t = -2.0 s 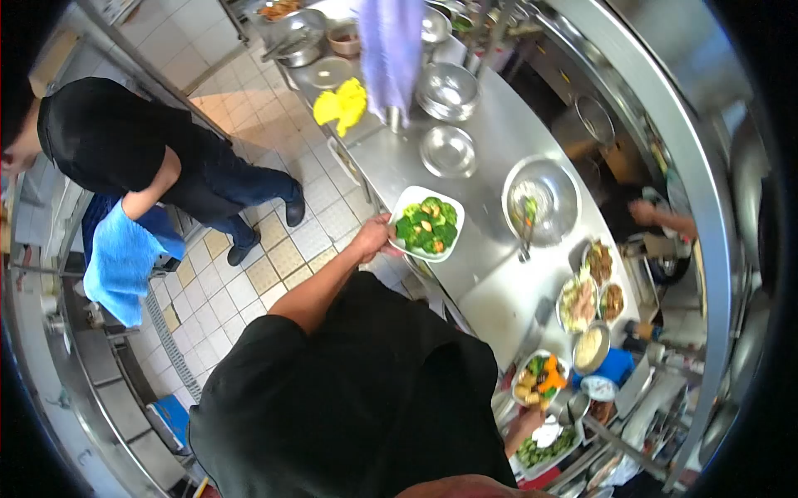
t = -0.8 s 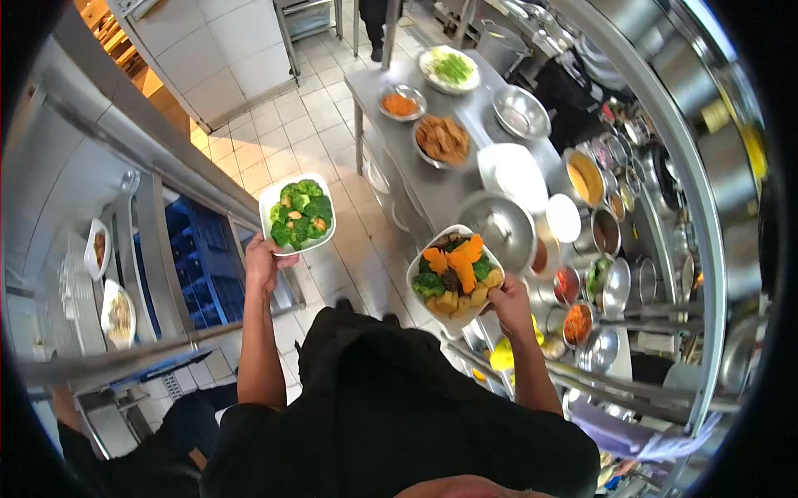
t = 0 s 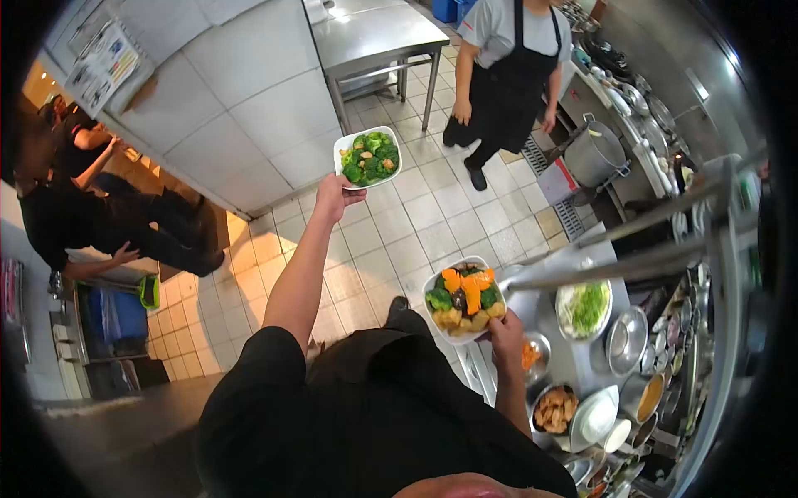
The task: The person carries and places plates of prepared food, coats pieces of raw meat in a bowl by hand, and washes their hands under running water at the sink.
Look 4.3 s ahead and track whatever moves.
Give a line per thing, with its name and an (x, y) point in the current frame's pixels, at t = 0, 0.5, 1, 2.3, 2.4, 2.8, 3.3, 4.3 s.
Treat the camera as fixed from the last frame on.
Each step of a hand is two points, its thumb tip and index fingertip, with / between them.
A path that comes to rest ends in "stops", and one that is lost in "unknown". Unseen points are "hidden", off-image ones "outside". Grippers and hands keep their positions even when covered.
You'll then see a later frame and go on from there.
white dish of broccoli: (368, 158) (364, 40) (352, 14) (379, 16) (379, 16) hidden hidden hidden
white dish of tofu, carrots and broccoli: (464, 299) (405, 92) (371, 31) (371, 25) (371, 25) (371, 25) (371, 25) hidden
perforated steel colander: (626, 340) (626, 340) (626, 340) (626, 340) (626, 340) (626, 340) (626, 340) (622, 468)
left hand: (348, 184)/(352, 176) (355, 57)/(357, 56) (350, 28)/(350, 25) (584, 370)/(581, 369) (598, 369)/(591, 367) (608, 366)/(598, 361) (571, 321)/(554, 319) (592, 398)/(589, 395)
right hand: (491, 321)/(485, 311) (424, 110)/(423, 109) (379, 43)/(379, 46) (480, 417)/(479, 412) (505, 423)/(503, 419) (542, 452)/(538, 454) (617, 381)/(608, 377) (595, 485)/(596, 480)

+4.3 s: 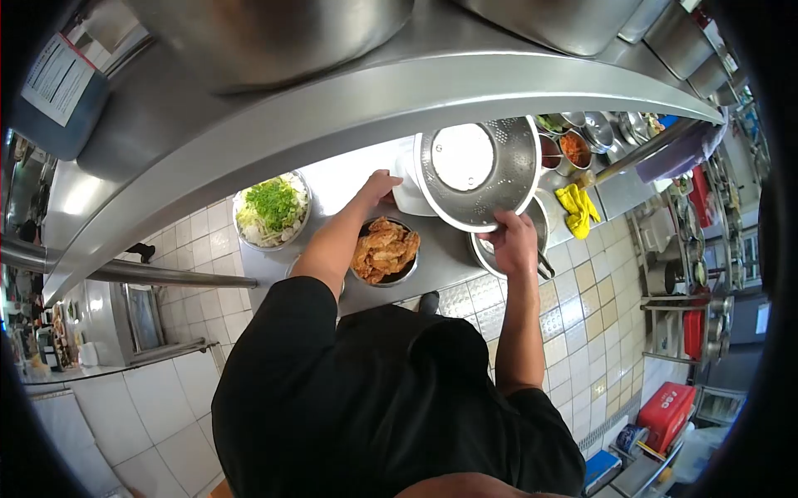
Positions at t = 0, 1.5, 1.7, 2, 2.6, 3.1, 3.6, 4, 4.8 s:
perforated steel colander: (478, 168) (463, 188) (469, 188) (475, 199) (478, 222) (455, 236) (473, 235) (495, 236) (562, 232)
large white square plate: (409, 182) (381, 153) (381, 153) (381, 153) (381, 170) hidden hidden hidden (295, 148)
small white square dish: (436, 169) (436, 169) (436, 169) (436, 169) (379, 163) hidden hidden hidden (369, 158)
steel bowl of chopped scallions and onions: (272, 208) (272, 226) (279, 231) stops
left hand: (401, 181)/(400, 182) (257, 262)/(256, 257) (253, 256)/(248, 254) (386, 178)/(385, 194) (348, 166)/(343, 174) (302, 160)/(300, 163) (280, 161)/(279, 161) (291, 152)/(289, 153) (346, 168)/(343, 167)
right hand: (500, 212)/(493, 207) (490, 237)/(482, 233) (496, 237)/(489, 230) (498, 251)/(491, 243) (494, 273)/(489, 263) (472, 283)/(467, 273) (488, 285)/(483, 274) (513, 286)/(505, 275) (579, 281)/(574, 269)

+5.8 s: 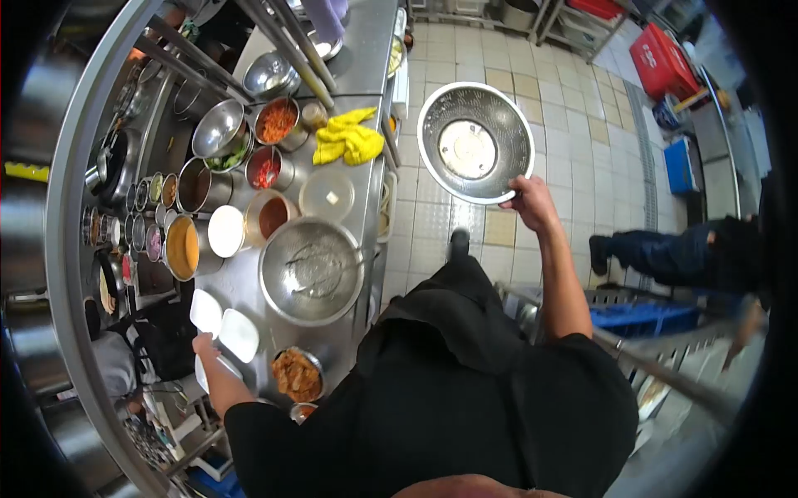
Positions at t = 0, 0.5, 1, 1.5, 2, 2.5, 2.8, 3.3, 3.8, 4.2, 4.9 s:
perforated steel colander: (475, 142) (472, 76) (542, 69) outside outside hidden hidden hidden hidden hidden hidden
white dish of stir-fried beef: hidden hidden outside outside outside outside outside outside outside outside (456, 51)
white dish of stir-fried beef: hidden hidden outside outside outside outside outside outside outside outside (387, 8)
left hand: (210, 333)/(208, 337) (308, 169)/(306, 167) (347, 119)/(324, 131) (445, 54)/(436, 61) (455, 37)/(452, 44) outside outside outside outside outside (485, 65)/(475, 74)
right hand: (513, 183)/(505, 181) (505, 81)/(500, 81) (556, 65)/(553, 64) outside (550, 26)/(547, 28) outside outside outside outside outside outside/(384, 4)

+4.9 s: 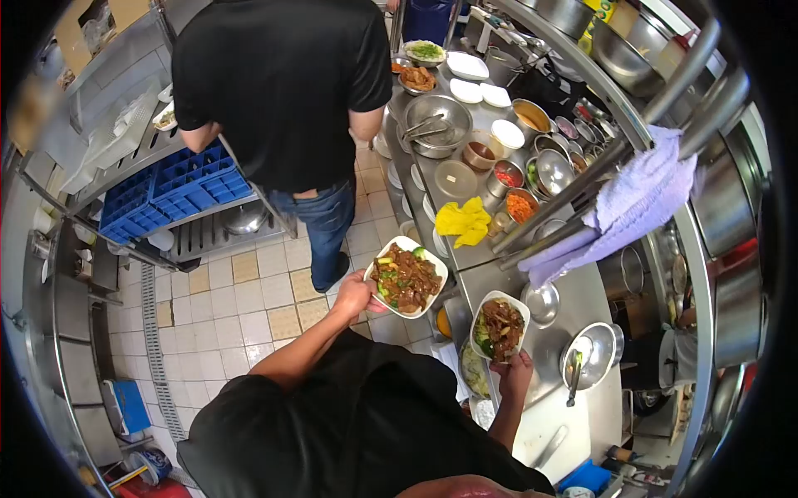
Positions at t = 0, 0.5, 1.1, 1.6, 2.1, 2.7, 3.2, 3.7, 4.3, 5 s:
white dish of stir-fried beef: (407, 276) (339, 183) (329, 91) (342, 58) (331, 25) (327, 2) (338, 1) outside outside outside
white dish of stir-fried beef: (499, 327) (430, 220) (379, 93) (373, 52) (355, 25) (347, 9) (347, 6) (349, 6) (348, 5) outside
left hand: (375, 290)/(382, 281) (320, 200)/(327, 197) (311, 111)/(316, 110) (328, 74)/(333, 76) (320, 38)/(323, 40) (320, 12)/(321, 13) (333, 10)/(332, 11) (328, 6)/(330, 7) (339, 3)/(341, 4) (346, 1)/(346, 2)
right hand: (512, 356)/(506, 348) (453, 254)/(447, 248) (401, 117)/(397, 114) (389, 68)/(388, 70) (369, 37)/(367, 39) (357, 17)/(356, 20) (355, 14)/(355, 16) (358, 15)/(357, 16) (357, 13)/(356, 14) outside/(372, 1)

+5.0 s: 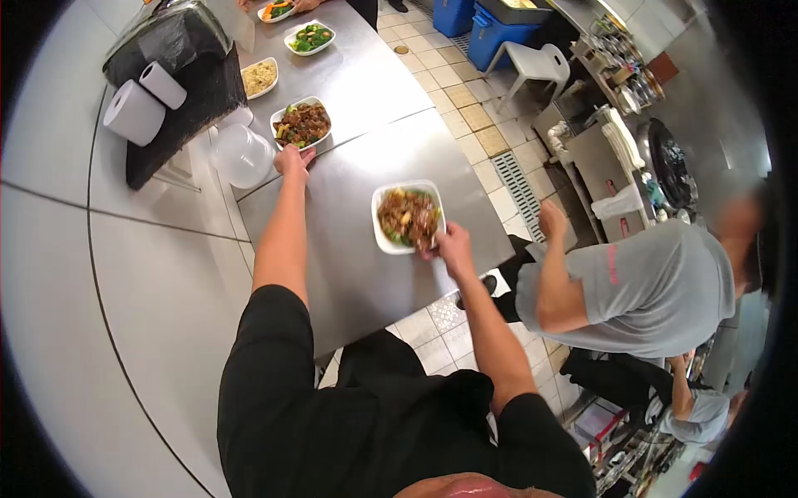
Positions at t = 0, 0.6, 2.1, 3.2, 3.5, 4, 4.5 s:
white dish of stir-fried beef: (301, 124) (283, 109) stops
white dish of stir-fried beef: (408, 217) (357, 108) stops
large steel mixing bowl: outside outside outside outside outside (411, 425) (323, 353)
steel tongs: outside outside outside outside outside (436, 454) (350, 429)
left hand: (294, 147)/(295, 146) (350, 200)/(343, 191) outside outside (371, 463)/(368, 460) (304, 465)/(303, 457) (365, 462)/(363, 448)
right hand: (436, 232)/(430, 229) (390, 209)/(384, 212) outside outside outside (436, 436)/(445, 419) (351, 391)/(350, 390)

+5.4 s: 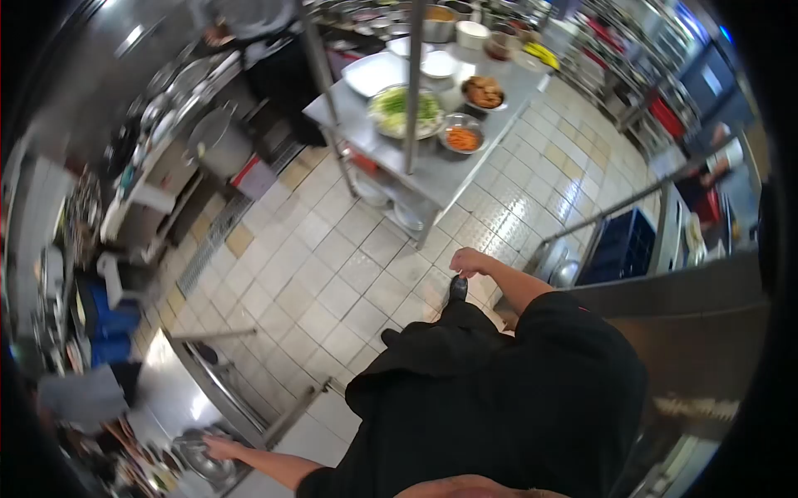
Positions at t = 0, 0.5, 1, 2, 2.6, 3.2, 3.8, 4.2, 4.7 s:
steel tongs: (203, 451) (536, 165) (614, 181) (589, 44) (598, 40) (566, 17) hidden hidden hidden
yellow cloth: (540, 54) (540, 54) (540, 54) (540, 54) (550, 40) (553, 23) (553, 23) (553, 23) hidden
left hand: (203, 435)/(210, 438) (515, 199)/(506, 179) (579, 178)/(579, 172) (560, 59)/(553, 58) (565, 46)/(559, 39) (567, 31)/(563, 27) (540, 140)/(535, 146) (490, 151)/(486, 154) (472, 172)/(475, 175)
right hand: (451, 268)/(452, 267) (521, 188)/(508, 194) (600, 189)/(601, 190) (584, 54)/(581, 61) (600, 52)/(598, 55) (571, 27)/(566, 26) (563, 42)/(559, 38) (574, 96)/(570, 98) (535, 94)/(528, 90)

